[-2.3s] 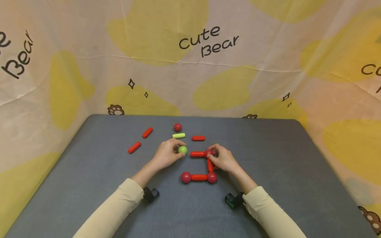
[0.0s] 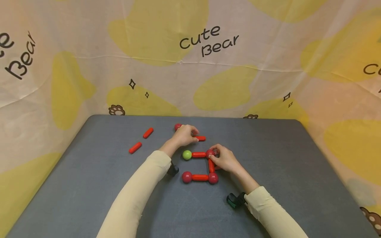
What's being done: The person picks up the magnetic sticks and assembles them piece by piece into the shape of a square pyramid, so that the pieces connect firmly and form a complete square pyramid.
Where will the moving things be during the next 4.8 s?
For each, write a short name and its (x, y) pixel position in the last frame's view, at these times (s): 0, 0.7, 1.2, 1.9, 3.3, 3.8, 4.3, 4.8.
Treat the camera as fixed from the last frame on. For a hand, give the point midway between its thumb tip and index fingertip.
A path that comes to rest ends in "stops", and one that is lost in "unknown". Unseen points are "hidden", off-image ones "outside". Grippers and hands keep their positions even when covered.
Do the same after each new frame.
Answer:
red magnetic stick: (201, 138) (200, 138) (195, 134) (182, 151) (186, 163) (188, 163) (188, 161) (187, 159)
left hand: (196, 137) (197, 137) (192, 135) (179, 154) (182, 163) (185, 162) (185, 160) (175, 148)

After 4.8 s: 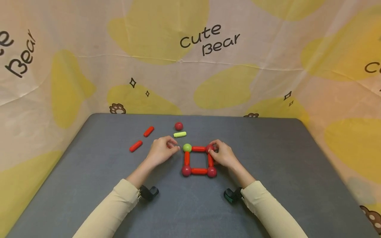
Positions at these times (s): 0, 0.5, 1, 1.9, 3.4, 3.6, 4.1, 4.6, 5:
green magnetic ball: (188, 147) (186, 146) (186, 146) (186, 146) (186, 146) (186, 146) (186, 146) (183, 148) (182, 155)
red magnetic stick: (168, 147) (168, 147) (169, 145) (177, 148) (185, 162) (185, 161) (185, 161) (191, 163) (199, 165)
left hand: (175, 147) (166, 141) (167, 146) (178, 151) (182, 165) (178, 158) (183, 145) (182, 148) (180, 155)
right hand: (207, 148) (206, 147) (206, 146) (206, 146) (207, 145) (209, 147) (207, 161) (210, 160) (212, 155)

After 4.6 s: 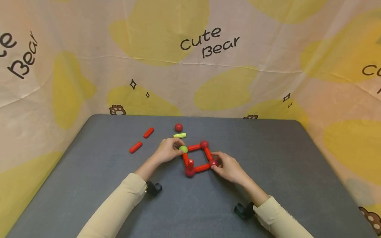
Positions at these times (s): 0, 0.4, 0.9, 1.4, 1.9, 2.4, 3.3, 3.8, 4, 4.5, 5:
green magnetic ball: (183, 149) (182, 156) (181, 162) stops
red magnetic stick: (186, 159) (189, 165) (191, 169) stops
red magnetic stick: (190, 165) (199, 166) (202, 169) stops
green magnetic stick: (180, 136) (180, 136) (180, 136) (180, 136) (180, 136) (180, 135) (181, 137) (181, 140) (181, 144) (180, 152) (180, 155)
left hand: (182, 149) (180, 156) (179, 162) (179, 157) (176, 134) (177, 135) (178, 138) (179, 143) (179, 148) (179, 155) (178, 159)

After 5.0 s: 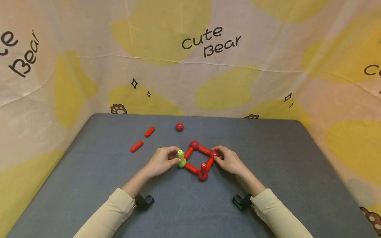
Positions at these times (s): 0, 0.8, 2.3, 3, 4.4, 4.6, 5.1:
green magnetic ball: (182, 163) (182, 162) (189, 173) (198, 176) (201, 175) stops
red magnetic stick: (192, 169) (192, 169) (201, 168) (207, 166) stops
red magnetic stick: (204, 169) (204, 169) (214, 158) (215, 153) stops
green magnetic stick: (180, 155) (180, 155) (189, 167) (198, 170) (202, 169) stops
left hand: (179, 158) (179, 161) (179, 155) (180, 158) (146, 141) (137, 139) (137, 143)
right hand: (211, 154) (210, 170) (208, 160) (210, 157) stops

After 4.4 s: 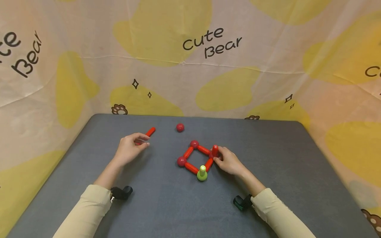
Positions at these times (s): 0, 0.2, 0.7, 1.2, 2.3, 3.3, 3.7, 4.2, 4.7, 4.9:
green magnetic ball: (202, 176) (202, 176) (202, 176) (202, 176) (202, 176) (202, 176) (202, 176) (203, 175) (209, 169) (211, 166)
red magnetic stick: (209, 164) (209, 164) (209, 164) (209, 164) (209, 164) (209, 164) (209, 164) (208, 163) (209, 155) (208, 155)
red magnetic stick: (215, 151) (215, 151) (215, 151) (215, 151) (215, 151) (215, 151) (215, 151) (214, 148) (210, 142) (206, 140)
green magnetic stick: (202, 170) (202, 170) (202, 170) (202, 170) (202, 170) (202, 170) (202, 170) (203, 169) (211, 164) (214, 161)
red magnetic stick: (138, 146) (138, 146) (139, 144) (140, 143) (178, 148) (182, 154) (182, 155) (181, 155) (184, 160) (187, 163)
left hand: (146, 142) (138, 140) (138, 143) (139, 144) (177, 150) (182, 155) (178, 157) (180, 161) (183, 167) (184, 169)
right hand: (211, 156) (211, 156) (211, 156) (211, 156) (211, 156) (212, 155) (216, 161) (209, 169) (207, 164) (208, 163)

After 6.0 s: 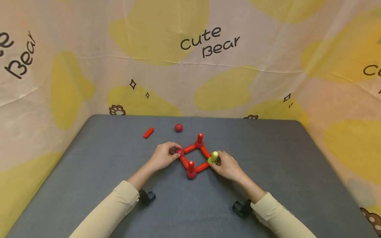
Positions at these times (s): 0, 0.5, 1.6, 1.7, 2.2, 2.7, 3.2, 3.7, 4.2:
red magnetic stick: (191, 166) (199, 168) stops
red magnetic stick: (148, 133) (148, 133) (148, 133) (148, 133) (149, 132) (150, 131) (151, 130) (160, 136) (170, 144)
left hand: (178, 152) (179, 159) (154, 134) (152, 132) (146, 129) (147, 132) (148, 130) (158, 137) (169, 147)

